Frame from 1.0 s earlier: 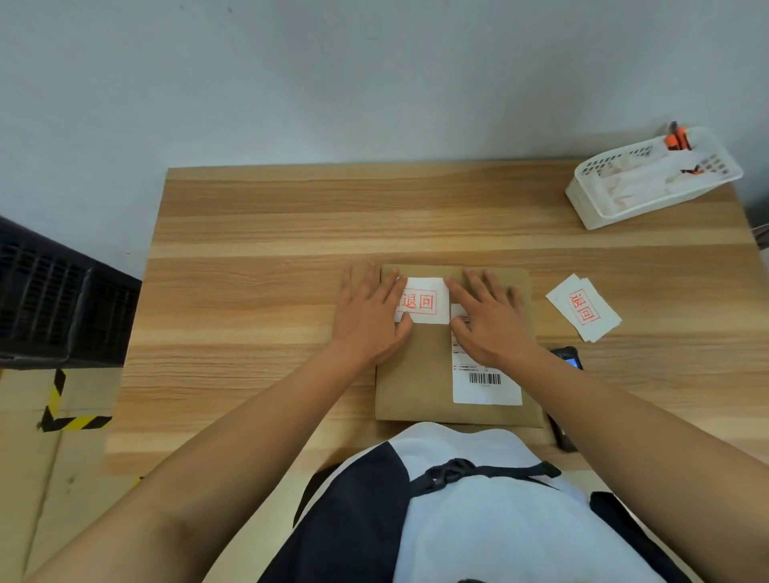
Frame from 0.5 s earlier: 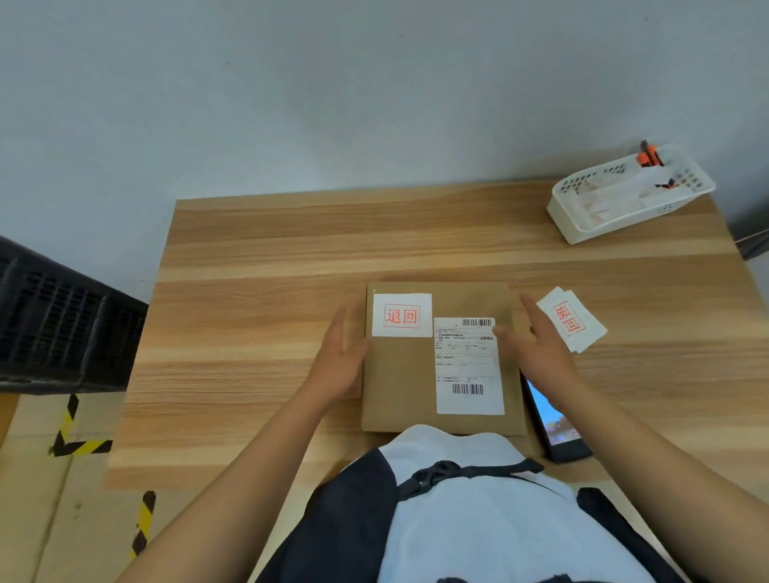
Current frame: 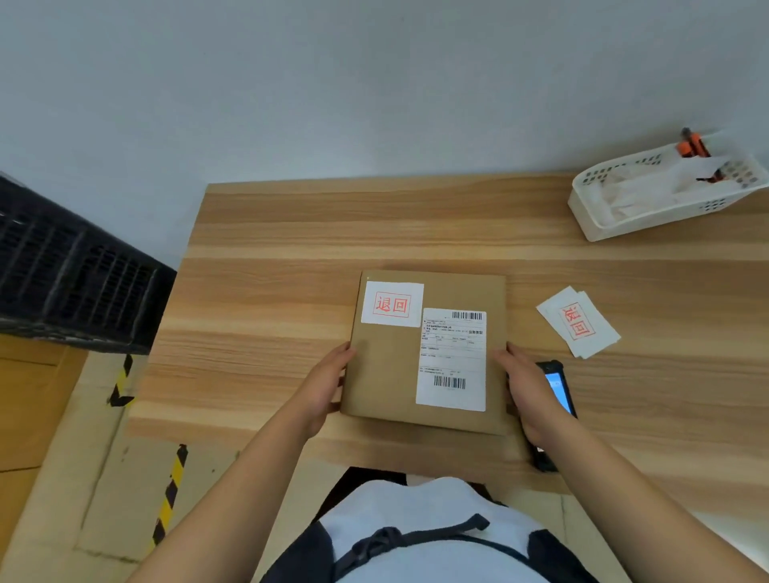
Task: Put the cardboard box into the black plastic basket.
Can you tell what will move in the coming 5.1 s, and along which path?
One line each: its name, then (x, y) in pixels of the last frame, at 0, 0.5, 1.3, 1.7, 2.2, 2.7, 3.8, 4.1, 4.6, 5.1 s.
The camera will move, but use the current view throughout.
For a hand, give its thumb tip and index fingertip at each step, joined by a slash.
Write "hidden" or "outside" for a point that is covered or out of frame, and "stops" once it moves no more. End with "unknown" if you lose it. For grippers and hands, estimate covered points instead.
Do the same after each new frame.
brown cardboard box with labels: (425, 351) (364, 363) outside outside outside outside outside outside outside outside
left hand: (358, 344)/(369, 342) (272, 398)/(277, 375) outside outside outside outside outside outside outside outside
right hand: (495, 349)/(489, 338) (434, 348)/(422, 338) outside outside outside outside outside outside outside outside

